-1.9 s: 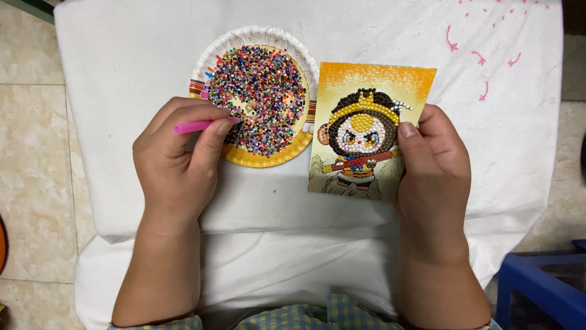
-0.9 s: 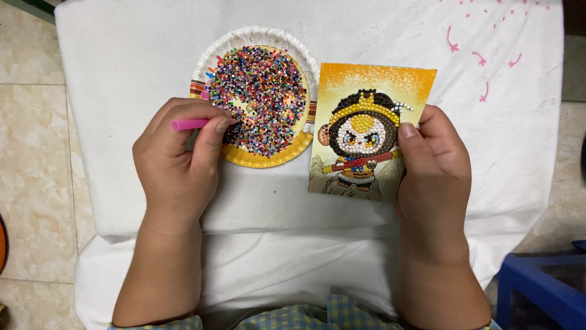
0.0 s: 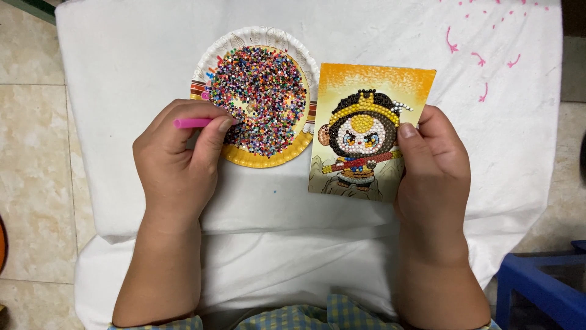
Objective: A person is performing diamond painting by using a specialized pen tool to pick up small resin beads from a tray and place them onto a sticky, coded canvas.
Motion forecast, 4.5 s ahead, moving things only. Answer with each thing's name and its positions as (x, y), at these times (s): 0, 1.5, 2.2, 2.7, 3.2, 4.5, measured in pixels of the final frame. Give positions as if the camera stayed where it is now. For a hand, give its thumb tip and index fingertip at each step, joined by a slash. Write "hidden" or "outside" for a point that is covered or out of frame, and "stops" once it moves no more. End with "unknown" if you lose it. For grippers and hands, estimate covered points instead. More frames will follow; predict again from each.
pink diamond painting pen: (206, 122) (302, 196) (312, 191) (244, 175) (223, 121) (206, 115)
left hand: (224, 113)/(227, 120) (319, 196)/(322, 179) (329, 189)/(329, 178) (258, 173)/(263, 167) (236, 117)/(240, 116) (223, 108)/(225, 110)
right hand: (400, 127)/(395, 107) (394, 130)/(382, 116) (394, 132)/(379, 116) (395, 131)/(381, 116) (398, 130)/(386, 112) (397, 133)/(389, 115)

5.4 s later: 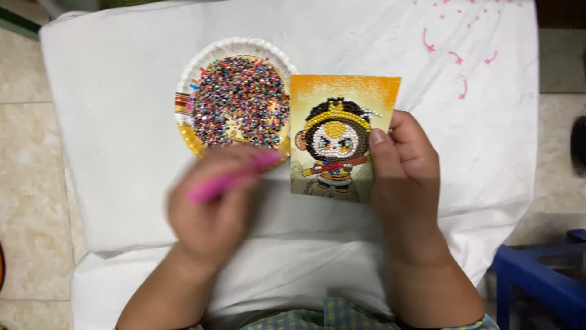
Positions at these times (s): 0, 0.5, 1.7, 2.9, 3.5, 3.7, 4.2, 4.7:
pink diamond painting pen: (235, 177) (292, 200) (190, 134) (189, 134) (296, 209) (297, 208) (297, 203) (296, 200)
left hand: (249, 172)/(264, 174) (304, 201)/(304, 187) (203, 128)/(204, 125) (201, 127)/(205, 134) (309, 208)/(313, 200) (310, 205)/(310, 196) (310, 199)/(313, 189) (306, 198)/(312, 189)
right hand: (375, 133)/(364, 117) (372, 134)/(357, 119) (372, 136)/(359, 118) (371, 135)/(360, 118) (371, 135)/(357, 122) stops

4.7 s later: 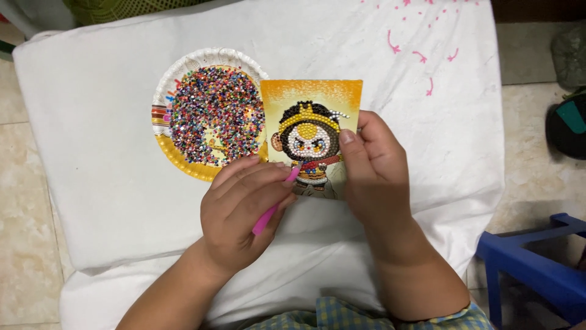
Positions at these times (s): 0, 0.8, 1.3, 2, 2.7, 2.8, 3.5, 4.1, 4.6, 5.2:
pink diamond painting pen: (277, 199) (215, 193) (72, 156) (131, 132) (152, 134) (155, 133) (161, 133) (126, 129) (176, 140) (166, 137)
cartoon monkey diamond painting card: (310, 138) (306, 145) (302, 149) (312, 153) stops
left hand: (287, 197)/(292, 187) (231, 184)/(228, 177) (89, 140)/(86, 136) (139, 127)/(145, 119) (161, 128)/(165, 117) (163, 127)/(167, 116) (172, 127)/(174, 117) (130, 124)/(133, 114) (180, 141)/(189, 134) (168, 133)/(180, 132)
right hand: (343, 132)/(330, 120) (345, 137)/(327, 118) (342, 131)/(328, 108) (353, 126)/(339, 118) stops

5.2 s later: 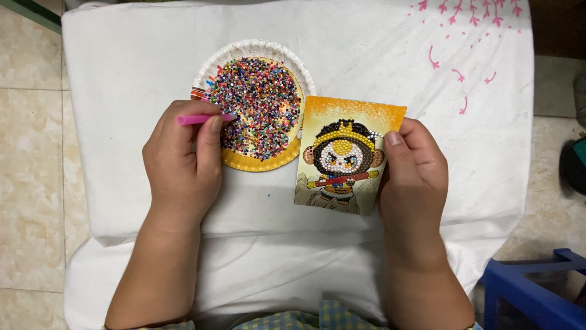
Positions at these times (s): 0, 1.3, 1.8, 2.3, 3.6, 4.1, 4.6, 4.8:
pink diamond painting pen: (207, 119) (202, 119) (308, 207) (313, 205) (214, 124) (218, 128) stops
left hand: (210, 115)/(220, 116) (207, 115)/(216, 111) (315, 210)/(321, 195) (322, 204)/(327, 194) (223, 124)/(226, 118) (228, 124)/(233, 130) (225, 127)/(231, 139) (228, 130)/(232, 141)

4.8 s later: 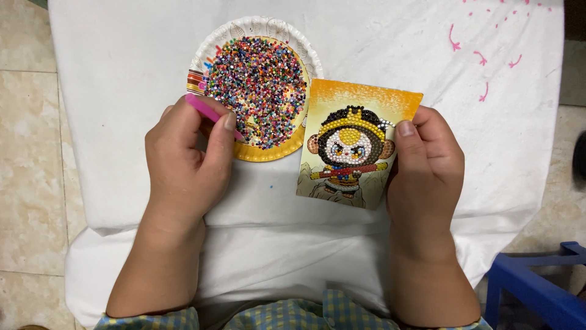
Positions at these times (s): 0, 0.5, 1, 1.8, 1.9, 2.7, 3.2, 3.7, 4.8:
pink diamond painting pen: (214, 117) (206, 122) (314, 213) (317, 206) (316, 205) (237, 118) (233, 118) (215, 109) (218, 112)
left hand: (226, 118)/(231, 131) (219, 119)/(221, 124) (318, 214)/(332, 208) (324, 203)/(333, 201) (325, 200)/(332, 200) (245, 117)/(249, 105) (248, 124)/(250, 109) (233, 112)/(231, 100) (236, 111)/(235, 106)
right hand: (402, 125)/(391, 113) (402, 125)/(390, 117) (401, 128)/(383, 117) (399, 128)/(381, 119) (399, 127)/(381, 118) (400, 127)/(386, 117) (403, 127)/(391, 115) stops

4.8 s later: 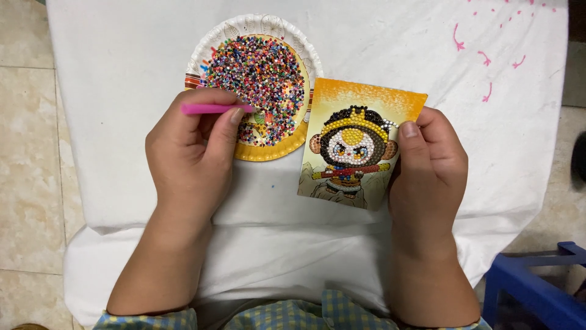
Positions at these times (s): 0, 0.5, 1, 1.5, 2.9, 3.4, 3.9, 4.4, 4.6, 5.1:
pink diamond painting pen: (218, 109) (252, 130) (257, 131) (273, 179) (245, 121) (179, 92) (216, 106) (222, 108) stops
left hand: (236, 108)/(236, 103) (268, 130)/(271, 126) (273, 130)/(275, 131) (286, 178)/(299, 167) (251, 124)/(257, 116) (192, 89)/(192, 82) (231, 107)/(234, 105) (239, 110)/(239, 108) stops

